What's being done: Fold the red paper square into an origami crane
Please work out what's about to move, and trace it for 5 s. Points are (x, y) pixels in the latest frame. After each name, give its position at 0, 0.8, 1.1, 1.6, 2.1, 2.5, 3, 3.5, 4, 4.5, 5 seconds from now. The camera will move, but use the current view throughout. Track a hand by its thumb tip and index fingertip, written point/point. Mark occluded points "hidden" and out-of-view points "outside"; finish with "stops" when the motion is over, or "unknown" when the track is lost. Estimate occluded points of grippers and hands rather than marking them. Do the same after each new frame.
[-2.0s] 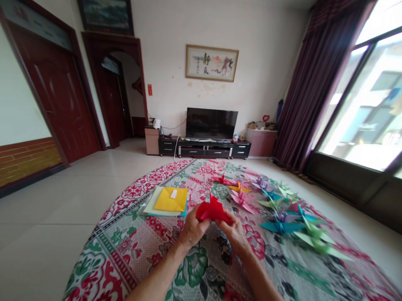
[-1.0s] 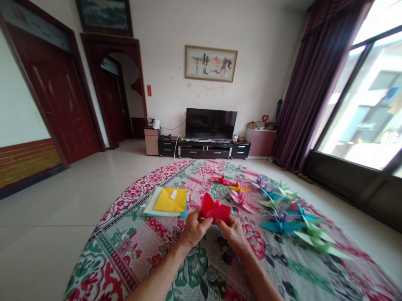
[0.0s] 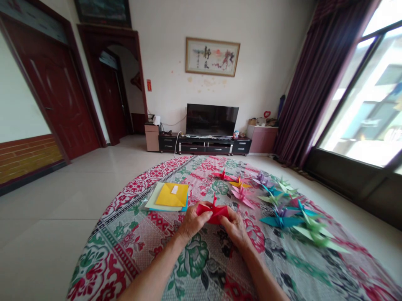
red origami paper: (214, 213) (214, 212) (214, 211) (219, 206) (215, 206) (217, 206) (218, 207) (218, 206) (218, 204) (219, 207) (217, 208)
left hand: (211, 212)/(214, 208) (207, 213)/(212, 206) (208, 211)/(212, 206) (213, 214)/(216, 204) (210, 209)/(210, 212) (214, 214)/(215, 217) (214, 214)/(215, 220) (213, 211)/(213, 217) (204, 208)/(203, 192) (205, 211)/(213, 201) (210, 216)/(212, 203)
right hand: (220, 216)/(215, 217) (219, 215)/(215, 217) (218, 214)/(215, 215) (224, 208)/(220, 208) stops

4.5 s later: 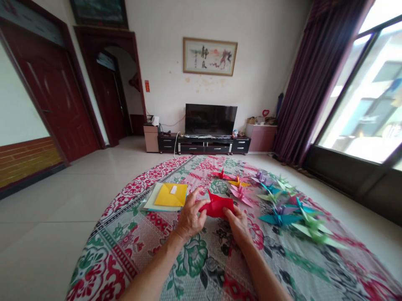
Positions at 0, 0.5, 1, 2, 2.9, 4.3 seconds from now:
left hand: (203, 210)/(211, 201) (208, 216)/(210, 203) (209, 221)/(210, 207) (204, 218)/(212, 213) (210, 214)/(213, 201) (215, 211)/(215, 198)

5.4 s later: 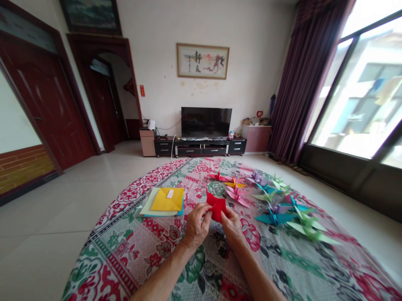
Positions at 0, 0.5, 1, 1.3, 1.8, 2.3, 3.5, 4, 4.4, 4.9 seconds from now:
left hand: (210, 211)/(214, 208) (204, 208)/(207, 204) (204, 207)/(204, 204) (205, 209)/(203, 198) (205, 209)/(205, 210) (208, 211)/(210, 209) (208, 214)/(212, 210) (205, 206)/(203, 200) (205, 209)/(202, 202) (205, 211)/(208, 210)

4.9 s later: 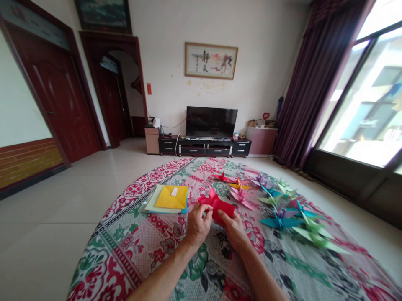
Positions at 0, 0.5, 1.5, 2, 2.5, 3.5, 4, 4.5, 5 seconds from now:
left hand: (209, 211)/(212, 210) (207, 212)/(210, 202) (211, 216)/(216, 211) (211, 222)/(215, 213) (213, 217)/(214, 204) (210, 215)/(212, 211) stops

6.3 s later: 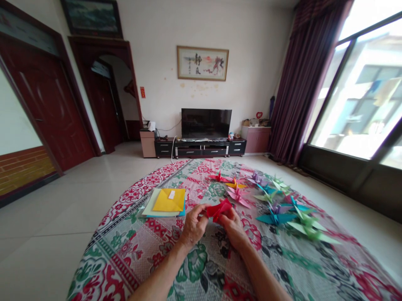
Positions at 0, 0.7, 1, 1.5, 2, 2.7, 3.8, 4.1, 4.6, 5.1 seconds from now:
red origami paper: (217, 211) (217, 211) (214, 208) (212, 207) (213, 213) (210, 217) (204, 202) (206, 202) (212, 200) (211, 201)
left hand: (207, 215)/(212, 207) (212, 217)/(214, 210) (209, 213)/(209, 210) (208, 213)/(207, 214) (204, 210)/(204, 211) (202, 205)/(203, 204) (190, 198)/(189, 201) (193, 199)/(193, 201) (204, 206)/(202, 203) (204, 206)/(203, 205)
right hand: (218, 213)/(218, 207) (215, 215)/(214, 208) (214, 217)/(211, 209) (216, 214)/(215, 201) (227, 207)/(220, 204) (215, 216)/(213, 210) (226, 207)/(225, 196) (217, 212)/(215, 211) (223, 207)/(222, 206) (222, 206)/(225, 198)

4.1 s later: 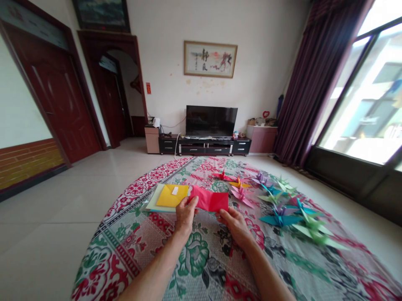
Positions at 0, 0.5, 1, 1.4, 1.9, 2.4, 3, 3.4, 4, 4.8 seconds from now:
left hand: (197, 196)/(197, 198) (207, 204)/(205, 200) (208, 204)/(206, 202) (207, 203)/(206, 202) (208, 205)/(206, 204) (205, 200)/(202, 195) (203, 201)/(203, 198) (204, 203)/(206, 204) (205, 207)/(208, 209) (205, 208)/(208, 207)
right hand: (221, 210)/(218, 209) (227, 206)/(225, 205) (225, 205)/(229, 197) (222, 204)/(222, 205) (219, 207)/(217, 211) (220, 205)/(218, 209) (217, 208)/(214, 215) stops

